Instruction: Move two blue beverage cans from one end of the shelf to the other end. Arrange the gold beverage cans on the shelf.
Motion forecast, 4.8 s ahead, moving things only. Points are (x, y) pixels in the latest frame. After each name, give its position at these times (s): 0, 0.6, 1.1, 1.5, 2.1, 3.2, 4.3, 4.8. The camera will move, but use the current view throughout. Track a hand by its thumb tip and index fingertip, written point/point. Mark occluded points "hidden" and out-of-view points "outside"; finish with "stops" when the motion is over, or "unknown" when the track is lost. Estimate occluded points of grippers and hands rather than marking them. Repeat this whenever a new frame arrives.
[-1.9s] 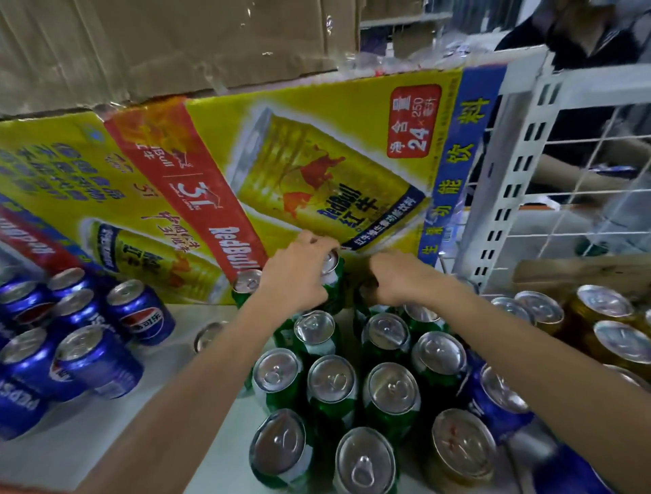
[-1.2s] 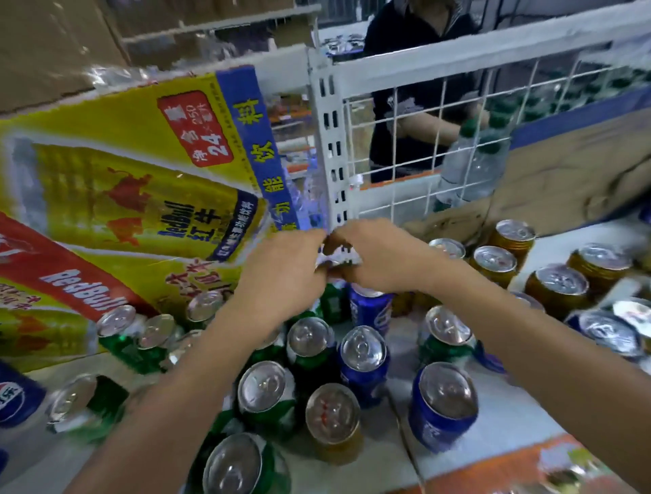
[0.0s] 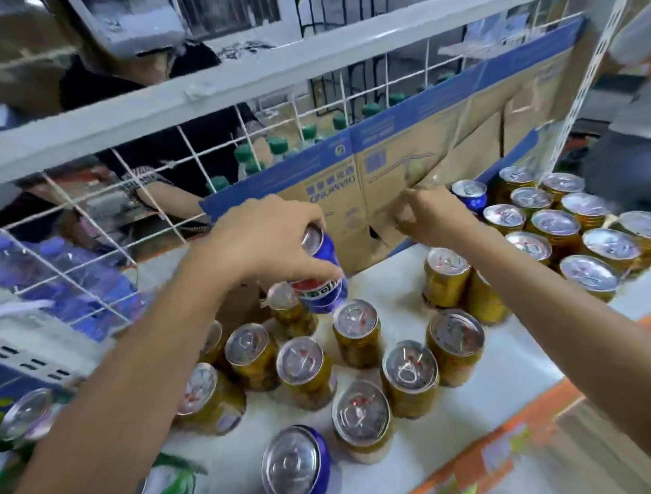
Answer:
blue Pepsi can: (317, 270) (409, 224) (379, 227) (182, 318) hidden hidden hidden hidden
blue Pepsi can: (469, 198) (444, 190) (421, 182) (279, 241) outside hidden outside outside
left hand: (347, 269)/(328, 235) (421, 229)/(408, 204) (394, 231)/(372, 198) (215, 311)/(184, 249) unknown
right hand: (399, 222)/(402, 207) (449, 204)/(459, 184) (422, 207)/(424, 163) (279, 256)/(238, 187) unknown

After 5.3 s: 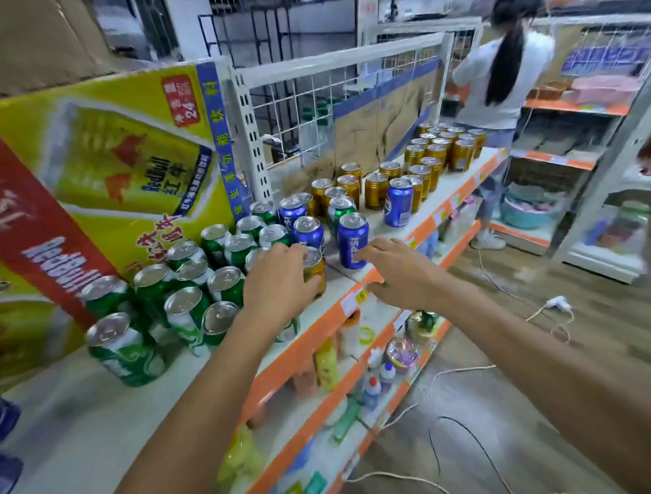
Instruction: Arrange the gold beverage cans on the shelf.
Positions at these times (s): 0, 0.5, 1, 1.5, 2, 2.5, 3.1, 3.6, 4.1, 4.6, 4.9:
gold Red Bull can: (312, 270) (314, 281) (322, 265) (330, 189) (351, 142) (398, 134) (393, 147) (398, 146) stops
gold Red Bull can: hidden (306, 208) (306, 208) (304, 203) (358, 129) (411, 120) (405, 130) (407, 138) stops
gold Red Bull can: (428, 177) (428, 177) (428, 177) (428, 177) (428, 177) (428, 177) (428, 177) (428, 177) (428, 177) (407, 166) (388, 159)
left hand: (319, 271)/(303, 252) (313, 261)/(308, 231) (334, 257)/(320, 231) (351, 163)/(322, 168) (367, 139)/(347, 123) (408, 132)/(395, 118) (405, 146)/(390, 144) (407, 144)/(390, 139) (404, 157)/(390, 154) (402, 173)/(379, 164) (409, 167)/(385, 160)
right hand: (365, 279)/(350, 250) (350, 204)/(342, 187) (317, 205)/(297, 192) (315, 204)/(302, 187) (364, 133)/(354, 107) (417, 122)/(405, 102) (412, 131)/(399, 113) (410, 135)/(409, 123) (418, 150)/(402, 149) (417, 163)/(401, 160) (394, 154)/(377, 147)

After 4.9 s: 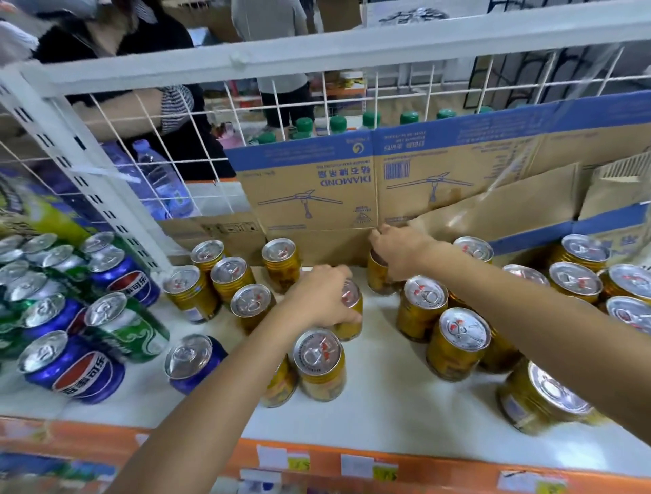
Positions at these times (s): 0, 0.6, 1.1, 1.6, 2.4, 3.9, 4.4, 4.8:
gold Red Bull can: (382, 270) (387, 252) stops
gold Red Bull can: (347, 309) (378, 317) (378, 317) hidden hidden hidden hidden hidden
gold Red Bull can: (319, 364) (319, 364) (322, 320) (342, 271) (338, 269) hidden hidden hidden
gold Red Bull can: (277, 381) (277, 381) (293, 368) (408, 348) hidden hidden hidden hidden
gold Red Bull can: (254, 308) (254, 308) (254, 308) (254, 308) (285, 330) hidden hidden hidden
gold Red Bull can: (233, 279) (233, 279) (233, 279) (233, 279) (233, 279) (284, 266) (305, 263) hidden
gold Red Bull can: (191, 293) (191, 293) (191, 293) (191, 293) (191, 293) (243, 309) (317, 337) (311, 328)
left hand: (362, 317)/(350, 271) (338, 315)/(330, 274) (301, 386)/(295, 337) (408, 357)/(427, 315) (300, 344)/(299, 297) (250, 314)/(241, 275) (322, 352)/(321, 302) (315, 337)/(309, 285)
right hand: (388, 270)/(373, 238) (330, 304)/(324, 271) (327, 328)/(310, 300) (338, 276)/(324, 244) (276, 280)/(262, 247) (280, 267)/(263, 237) (298, 250)/(301, 235) (223, 268)/(209, 228)

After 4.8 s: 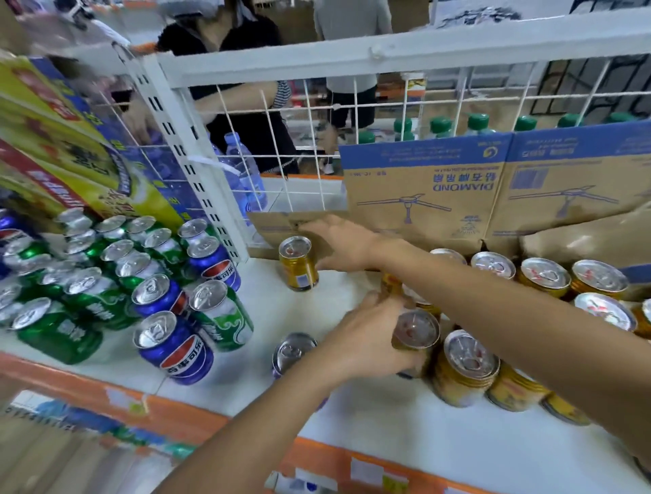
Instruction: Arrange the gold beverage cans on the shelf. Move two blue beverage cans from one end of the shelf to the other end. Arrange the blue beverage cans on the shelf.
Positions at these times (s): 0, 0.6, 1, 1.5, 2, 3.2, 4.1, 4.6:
blue Pepsi can: (175, 347) (175, 347) (175, 347) (193, 342) (165, 365) outside outside outside
blue Pepsi can: (298, 367) (298, 367) (298, 367) (297, 377) (214, 374) outside (3, 248) (7, 245)
gold Red Bull can: (298, 263) (305, 277) (369, 313) (378, 306) stops
left hand: (425, 355)/(414, 296) (259, 304)/(257, 275) (251, 319)/(246, 277) (199, 343)/(179, 307) (167, 379)/(132, 324) outside outside outside
right hand: (314, 267)/(301, 225) (305, 290)/(288, 253) (368, 321)/(359, 283) (299, 401)/(260, 336) (202, 409)/(189, 340) outside outside outside

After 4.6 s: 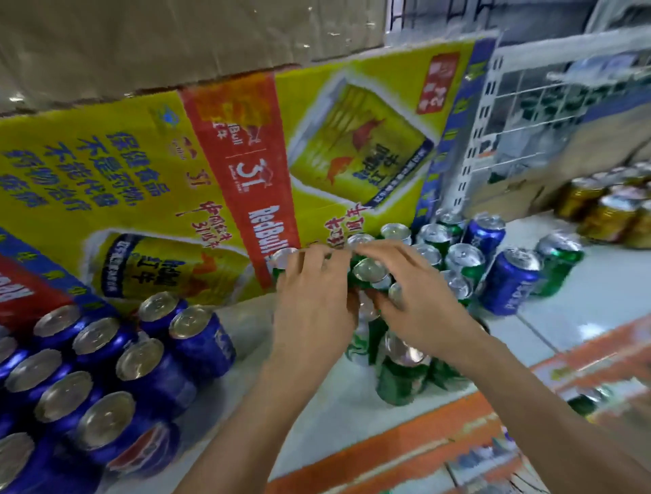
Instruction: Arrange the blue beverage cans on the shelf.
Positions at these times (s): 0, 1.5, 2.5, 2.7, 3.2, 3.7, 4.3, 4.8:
blue Pepsi can: (510, 281) (531, 255) (476, 229) (443, 243) (221, 391) (212, 402) (197, 413) (197, 413)
blue Pepsi can: (484, 236) (484, 236) (510, 184) (515, 168) (267, 306) (238, 367) (234, 359) (234, 359)
green soda can: (554, 263) (507, 268) (500, 267) stops
green soda can: (303, 323) (303, 323) (303, 323) (303, 323) (303, 323) (303, 323) (321, 319) (337, 303)
left hand: (348, 300)/(343, 263) (560, 268)/(546, 217) (520, 222)/(461, 189) (487, 235)/(432, 197) (260, 368)/(209, 348) (236, 417)/(200, 378) (315, 313)/(289, 271) (309, 288)/(285, 269)
right hand: (372, 292)/(353, 248) (501, 270)/(488, 242) (503, 177)/(507, 149) (529, 154)/(514, 123) (250, 293)/(253, 256) (207, 364)/(210, 321) (322, 309)/(309, 294) (332, 300)/(319, 271)

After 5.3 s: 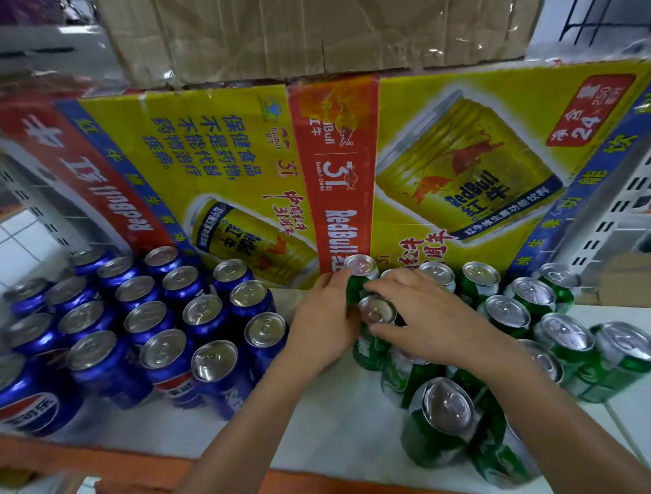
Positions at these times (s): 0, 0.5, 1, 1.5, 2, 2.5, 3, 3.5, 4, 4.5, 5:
blue Pepsi can: (31, 303) (31, 303) (25, 302) (44, 301) (53, 295) (48, 295) stops
blue Pepsi can: (164, 264) (164, 264) (164, 264) (163, 263) (163, 263) (163, 262) (196, 256) (218, 264) hidden hidden hidden
blue Pepsi can: (252, 305) (252, 305) (252, 305) (252, 305) (252, 305) (252, 305) (252, 305) (249, 300) (253, 302) (244, 288) (244, 288)
green soda can: (374, 330) (313, 342) hidden hidden hidden hidden hidden hidden hidden hidden hidden
blue Pepsi can: (232, 278) (232, 278) hidden hidden hidden (225, 280) (265, 273) (261, 266) stops
blue Pepsi can: (183, 286) (183, 286) (183, 286) (183, 286) (183, 286) (183, 286) (183, 286) (191, 277) (201, 267) (178, 259) (178, 259)
blue Pepsi can: hidden hidden (135, 297) (135, 297) (135, 297) (135, 297) (135, 297) (135, 297) (135, 297) (129, 292) (179, 262)
left hand: (356, 305)/(358, 262) (123, 336)/(127, 294) (39, 304)/(21, 283) (50, 286)/(37, 277) (64, 285)/(57, 274) (163, 265)/(172, 242) (205, 259)/(207, 233) (227, 287)/(233, 254) (224, 293)/(229, 270) (118, 288)/(139, 259) (155, 305)/(169, 267)
right hand: (360, 323)/(355, 279) (156, 357)/(168, 305) (115, 309)/(122, 266) (103, 286)/(95, 258) (104, 282)/(95, 250) (217, 292)/(221, 258) (249, 281)/(272, 249) (231, 309)/(260, 269) (237, 289)/(262, 270) (106, 304)/(126, 279) (177, 259)/(186, 248)

